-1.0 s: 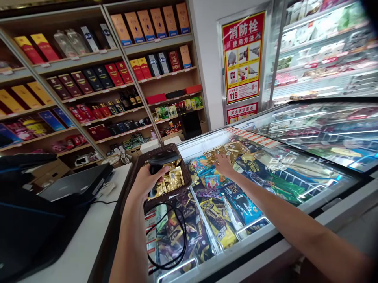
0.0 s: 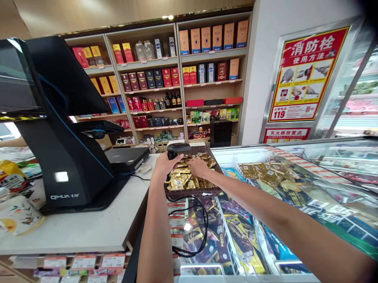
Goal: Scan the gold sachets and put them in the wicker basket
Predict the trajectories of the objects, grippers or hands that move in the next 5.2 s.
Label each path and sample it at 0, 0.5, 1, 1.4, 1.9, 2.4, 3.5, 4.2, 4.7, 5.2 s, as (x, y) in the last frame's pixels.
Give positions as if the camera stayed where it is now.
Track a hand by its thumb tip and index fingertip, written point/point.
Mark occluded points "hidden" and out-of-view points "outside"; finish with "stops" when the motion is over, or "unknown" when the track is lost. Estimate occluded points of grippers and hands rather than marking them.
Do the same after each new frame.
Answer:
black barcode scanner: (178, 149) (179, 146) (185, 146) (202, 149) (216, 154) (219, 155) (184, 147) (189, 146) (198, 142) (211, 152)
gold sachet: hidden hidden (195, 175) (222, 165) (235, 159) (234, 160) hidden hidden hidden hidden
gold sachet: hidden hidden hidden hidden hidden hidden hidden (191, 165) (229, 161) (234, 157)
left hand: (185, 154)/(178, 158) (186, 153)/(178, 157) (192, 153)/(184, 157) (208, 157)/(198, 161) (221, 164)/(212, 167) (225, 165)/(215, 169) (191, 154)/(182, 159) (196, 154)/(186, 159) (206, 151)/(196, 156) (218, 160)/(207, 166)
right hand: (191, 167)/(189, 167) (191, 168)/(188, 169) (195, 181)/(199, 174) (225, 162)/(227, 160) (235, 159)/(236, 155) (235, 161)/(235, 157) (204, 166)/(204, 164) (196, 171)/(198, 168) (233, 158)/(232, 159) (236, 154)/(234, 157)

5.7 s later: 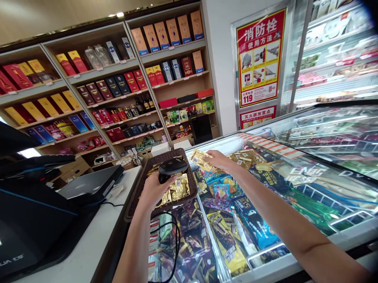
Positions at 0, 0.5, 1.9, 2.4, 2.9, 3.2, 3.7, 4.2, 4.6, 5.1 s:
black barcode scanner: (172, 167) (168, 166) (132, 168) (150, 164) (169, 173) (178, 177) (176, 175) (160, 173) (132, 174) (132, 175)
gold sachet: (202, 159) (213, 161) hidden hidden hidden hidden hidden hidden hidden hidden
gold sachet: hidden hidden (174, 179) (191, 168) (201, 170) (209, 172) (206, 173) (222, 168) hidden hidden
left hand: (178, 178)/(171, 182) (174, 176)/(167, 181) (141, 175)/(138, 179) (157, 174)/(151, 179) (174, 186)/(168, 188) (183, 189)/(176, 193) (181, 186)/(174, 188) (165, 184)/(159, 187) (140, 181)/(135, 188) (140, 182)/(135, 190)
right hand: (202, 158)/(203, 158) (213, 159)/(216, 160) (178, 172)/(179, 169) (195, 156)/(196, 157) unknown

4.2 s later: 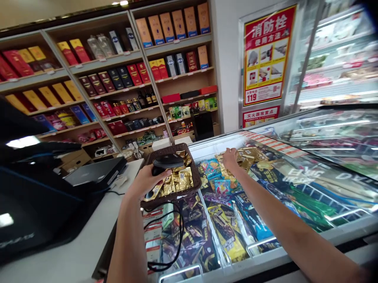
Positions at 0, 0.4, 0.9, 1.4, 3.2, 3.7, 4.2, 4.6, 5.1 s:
black barcode scanner: (167, 162) (140, 162) (141, 162) (170, 158) (173, 159) (135, 161) (131, 162) (138, 160) (147, 157)
gold sachet: hidden hidden (152, 187) (206, 159) (233, 156) hidden hidden hidden hidden
gold sachet: hidden hidden hidden hidden hidden hidden hidden (170, 185) (181, 170)
left hand: (172, 172)/(165, 176) (148, 168)/(142, 175) (148, 170)/(142, 177) (177, 167)/(169, 172) (180, 167)/(172, 172) (144, 166)/(137, 172) (140, 167)/(135, 173) (146, 167)/(143, 171) (155, 165)/(150, 170)
right hand: (225, 156)/(225, 150) (174, 174)/(176, 172) (158, 190)/(155, 184) (207, 155)/(210, 158) (238, 153)/(239, 153) (186, 163)/(188, 161) (161, 178)/(167, 169) (166, 187)/(172, 177) (180, 174)/(183, 167)

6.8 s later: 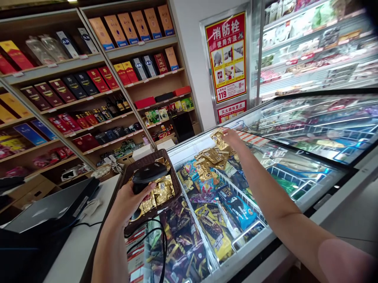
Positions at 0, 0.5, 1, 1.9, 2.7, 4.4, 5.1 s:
black barcode scanner: (149, 174) (126, 178) (96, 189) (102, 183) (135, 178) (106, 187) (109, 183)
gold sachet: hidden hidden hidden (152, 192) (172, 162) hidden hidden
left hand: (157, 185)/(150, 190) (136, 186)/(129, 192) (108, 194)/(103, 201) (113, 192)/(110, 197) (145, 187)/(138, 194) (116, 194)/(112, 199) (118, 191)/(115, 197)

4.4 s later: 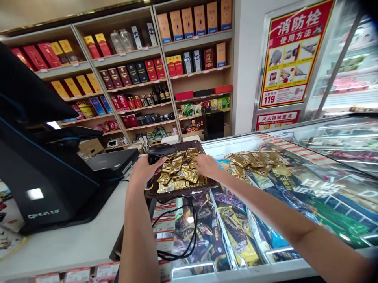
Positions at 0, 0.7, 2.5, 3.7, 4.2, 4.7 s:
black barcode scanner: (160, 151) (164, 148) (195, 151) (164, 148) (191, 147) (202, 153)
gold sachet: hidden (195, 157) (259, 142) hidden hidden hidden
gold sachet: hidden hidden hidden (194, 168) (232, 155) (234, 154)
left hand: (168, 159)/(160, 163) (172, 156)/(164, 161) (203, 164)/(192, 166) (172, 156)/(164, 160) (200, 157)/(191, 162) (210, 162)/(199, 166)

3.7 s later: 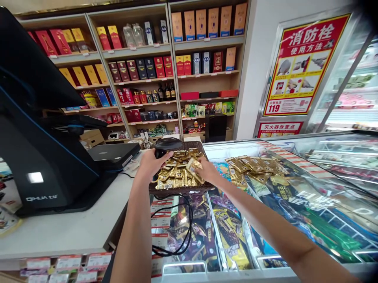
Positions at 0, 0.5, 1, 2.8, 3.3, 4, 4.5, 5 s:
black barcode scanner: (167, 145) (194, 146) (205, 153) (165, 143) (178, 142) (195, 148) (205, 153) (204, 152)
gold sachet: (194, 168) (233, 158) (235, 158) hidden hidden hidden hidden hidden
gold sachet: hidden hidden hidden hidden (201, 157) (223, 152) (227, 154) (229, 153)
left hand: (175, 153)/(166, 156) (203, 156)/(192, 161) (211, 163)/(200, 166) (173, 151)/(165, 156) (186, 152)/(176, 157) (203, 159)/(193, 161) (211, 164)/(201, 163) (210, 163)/(199, 163)
right hand: (195, 170)/(198, 164) (235, 154)/(234, 155) (237, 153)/(235, 154) unknown

